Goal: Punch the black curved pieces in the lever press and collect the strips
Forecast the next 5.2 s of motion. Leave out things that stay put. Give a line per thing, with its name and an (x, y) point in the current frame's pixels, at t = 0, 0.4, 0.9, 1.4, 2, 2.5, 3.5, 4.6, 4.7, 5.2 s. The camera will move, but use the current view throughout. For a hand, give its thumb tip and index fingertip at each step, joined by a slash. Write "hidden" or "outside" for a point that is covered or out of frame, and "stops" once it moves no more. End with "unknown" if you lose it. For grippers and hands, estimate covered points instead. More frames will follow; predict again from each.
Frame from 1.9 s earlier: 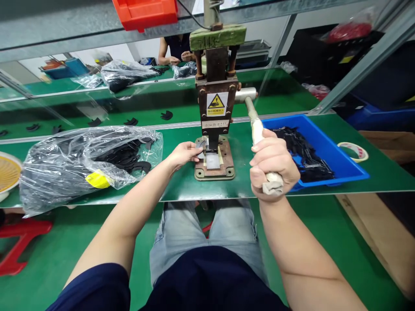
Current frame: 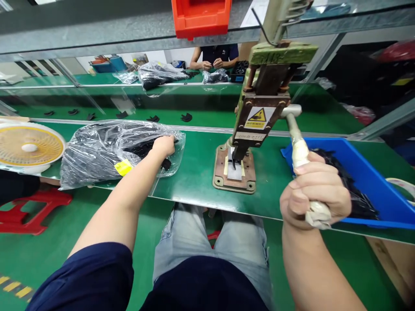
tape-wrapped press lever: (300, 155) (308, 159) (307, 159) (304, 158) (298, 156) (379, 106) (397, 81) stops
black curved piece: (234, 162) (234, 162) (234, 162) (234, 162) (234, 162) (234, 162) (221, 189) hidden hidden hidden
black curved piece: (174, 142) (200, 159) (215, 160) (226, 160) (225, 161) (225, 161) (208, 191) (210, 179) (206, 167) (206, 131)
left hand: (175, 146)/(173, 141) (197, 159)/(201, 155) (219, 157)/(214, 158) (230, 159)/(223, 159) (232, 160)/(224, 159) (231, 158)/(225, 160) (225, 181)/(211, 183) (217, 174)/(209, 177) (210, 161)/(204, 165) (210, 127)/(208, 130)
right hand: (293, 192)/(297, 195) (293, 191)/(296, 195) (293, 193)/(298, 196) (294, 192)/(298, 195) (295, 193)/(298, 196) (327, 147)/(344, 130) (223, 191)/(222, 185) (248, 193)/(248, 179) (268, 190)/(269, 178) (283, 192)/(278, 188)

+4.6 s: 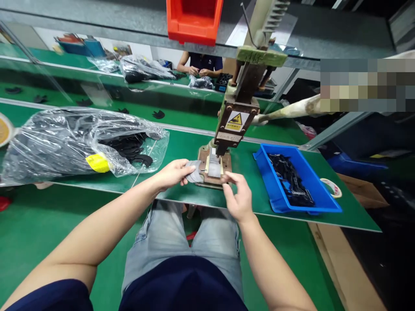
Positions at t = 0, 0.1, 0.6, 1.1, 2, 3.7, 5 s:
black curved piece: (194, 171) (189, 163) (189, 133) (179, 117) stops
left hand: (200, 169)/(192, 172) (194, 158)/(187, 162) (195, 127)/(193, 129) (182, 172)/(181, 166) (183, 176)/(181, 174) (208, 160)/(210, 160) (144, 155)/(150, 149)
right hand: (225, 186)/(226, 174) (241, 184)/(243, 174) (252, 187)/(249, 183) (255, 187)/(251, 183) unknown

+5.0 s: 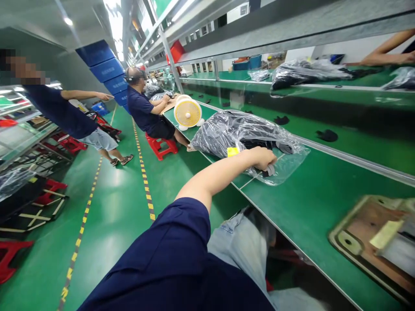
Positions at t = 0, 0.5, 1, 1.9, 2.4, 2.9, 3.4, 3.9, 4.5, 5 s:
black curved piece: (270, 168) (314, 189) (323, 181) outside outside stops
black curved piece: hidden hidden hidden hidden hidden (267, 175) (298, 180) outside (409, 233) (409, 236)
left hand: (263, 170)/(270, 167) (309, 188)/(303, 186) (315, 183)/(308, 187) outside/(401, 240) (333, 201)/(335, 202) (255, 177)/(263, 173) (294, 182)/(284, 182) outside/(396, 237) (414, 243)/(385, 234) outside/(387, 238)

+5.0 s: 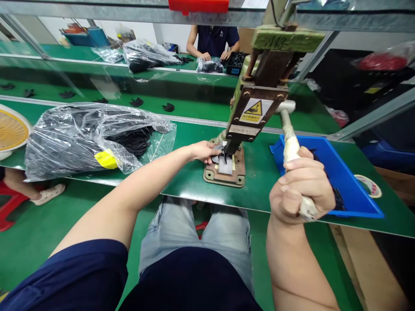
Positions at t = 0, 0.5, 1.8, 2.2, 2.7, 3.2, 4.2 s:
tape-wrapped press lever: (292, 150) (395, 78) stops
black curved piece: (226, 156) (220, 156) (217, 191) (222, 194) hidden hidden hidden
black curved piece: (217, 151) (208, 159) (206, 204) (211, 203) (199, 130) (199, 109) (199, 109)
left hand: (225, 153)/(218, 156) (220, 154)/(213, 158) (218, 180)/(209, 175) (217, 184)/(207, 179) (198, 126)/(196, 132) (199, 150)/(196, 164) (206, 185)/(206, 174)
right hand: (292, 186)/(286, 194) (329, 130)/(365, 101) (220, 192)/(216, 187) (218, 195)/(215, 190) (256, 209)/(254, 197) unknown

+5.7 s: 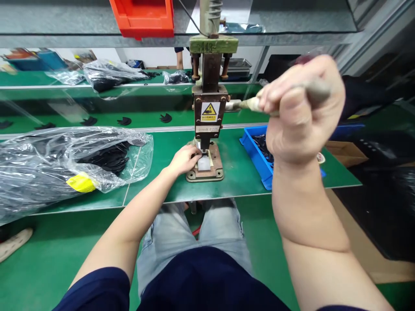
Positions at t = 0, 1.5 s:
tape-wrapped press lever: (272, 102) (246, 138)
left hand: (200, 155)/(200, 156) (137, 145)/(137, 143)
right hand: (293, 90)/(273, 92) (241, 169)/(244, 174)

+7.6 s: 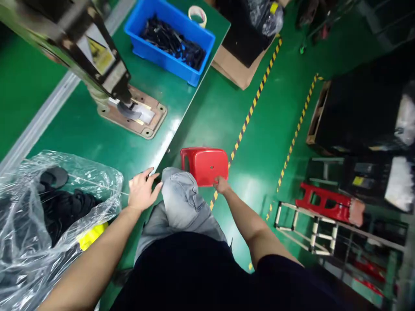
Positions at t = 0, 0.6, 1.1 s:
left hand: (161, 183)/(159, 175) (160, 186)/(148, 176) (161, 185)/(147, 176)

